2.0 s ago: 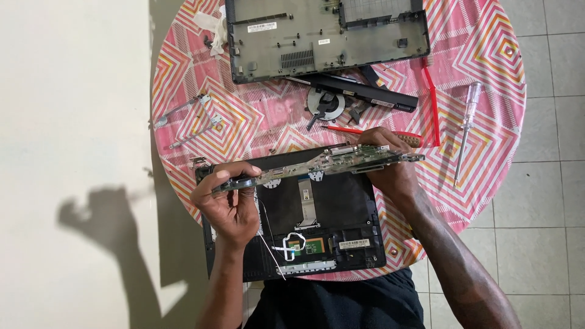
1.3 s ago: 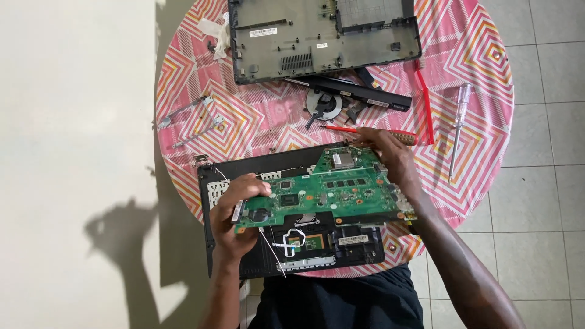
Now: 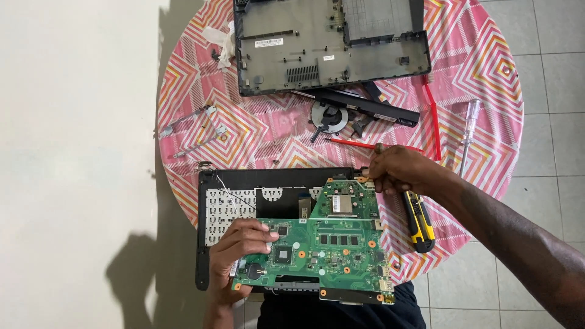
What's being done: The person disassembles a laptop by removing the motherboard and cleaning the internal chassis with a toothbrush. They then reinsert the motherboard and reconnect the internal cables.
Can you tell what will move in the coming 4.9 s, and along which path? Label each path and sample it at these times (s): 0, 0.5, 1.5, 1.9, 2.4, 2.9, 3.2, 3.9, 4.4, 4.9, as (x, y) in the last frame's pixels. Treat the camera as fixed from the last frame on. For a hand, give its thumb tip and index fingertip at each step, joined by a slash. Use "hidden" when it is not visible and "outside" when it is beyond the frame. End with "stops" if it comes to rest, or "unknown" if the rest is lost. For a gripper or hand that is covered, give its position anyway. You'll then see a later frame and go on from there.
green laptop motherboard: (322, 245) (317, 250) (325, 251) (322, 249) (323, 249) (325, 251) (325, 250) (324, 248) (329, 247) (334, 248)
left hand: (253, 278)/(272, 254) (249, 290)/(270, 258) (263, 294)/(278, 264) (266, 290)/(281, 262) (274, 263)/(283, 258) (258, 264)/(281, 264) (262, 271)/(285, 266) (300, 283)/(291, 243) (305, 280)/(295, 241) (313, 280)/(301, 237)
right hand: (371, 174)/(375, 182) (360, 176)/(359, 186) (364, 180)/(373, 187) (359, 180)/(371, 193) (376, 168)/(379, 177) (350, 171)/(346, 170) (359, 171)/(346, 171) (369, 163)/(354, 156) (380, 251)/(383, 230) (366, 291)/(376, 250)

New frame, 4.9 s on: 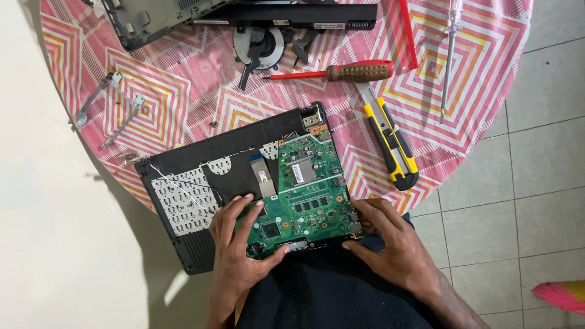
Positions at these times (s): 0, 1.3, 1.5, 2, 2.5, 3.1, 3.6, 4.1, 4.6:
green laptop motherboard: (303, 207) (299, 203) stops
left hand: (288, 244)/(263, 205) (281, 236)/(265, 203) (287, 238)/(268, 201) (337, 202)/(332, 167) (339, 198)/(331, 165) (338, 201)/(330, 167) (345, 230)/(330, 167) (347, 225)/(329, 167) (304, 226)/(299, 204)
right hand: (346, 245)/(351, 199) (344, 242)/(348, 197) (344, 242)/(348, 196) (346, 240)/(351, 196) (349, 236)/(350, 194) (356, 236)/(350, 196) stops

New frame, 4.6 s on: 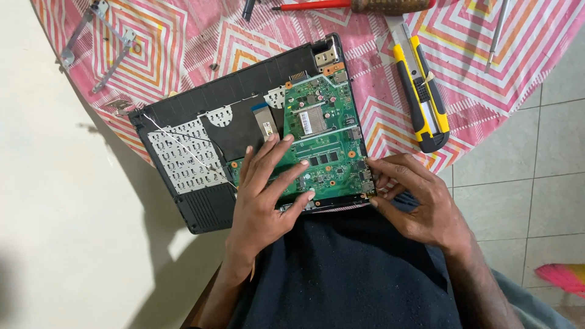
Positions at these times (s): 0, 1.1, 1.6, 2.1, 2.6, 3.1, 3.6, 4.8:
thin white and black antenna wires: (188, 151) (188, 151) (188, 151) (175, 165) (191, 185) (186, 192) (172, 195) (181, 189)
right hand: (371, 198)/(369, 160) (344, 120)/(356, 133) (345, 124)/(357, 130) (355, 124)/(367, 126) (195, 189)/(187, 152) (171, 214)/(171, 200) (190, 250)/(173, 217) (255, 222)/(204, 177)

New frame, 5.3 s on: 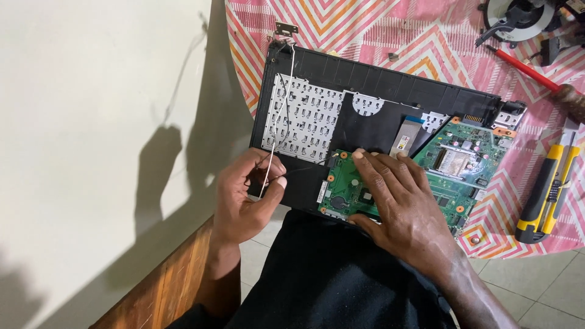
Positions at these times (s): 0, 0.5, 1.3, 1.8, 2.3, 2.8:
thin white and black antenna wires: (271, 157) (284, 159) (360, 141) (360, 134) (356, 136) (355, 136)
small metal laptop hinge: (286, 31) (286, 31) (286, 31) (287, 34) (278, 59) (271, 82)
left hand: (280, 179)/(278, 179) (314, 185)/(312, 180) (391, 203)/(383, 168) (278, 58)/(294, 15) (276, 46)/(283, 55) (286, 71)/(282, 68)
right hand: (347, 217)/(356, 156) (350, 218)/(365, 155) (390, 202)/(393, 162) (396, 177)/(398, 160) (394, 171)/(394, 156) (394, 171)/(394, 156)

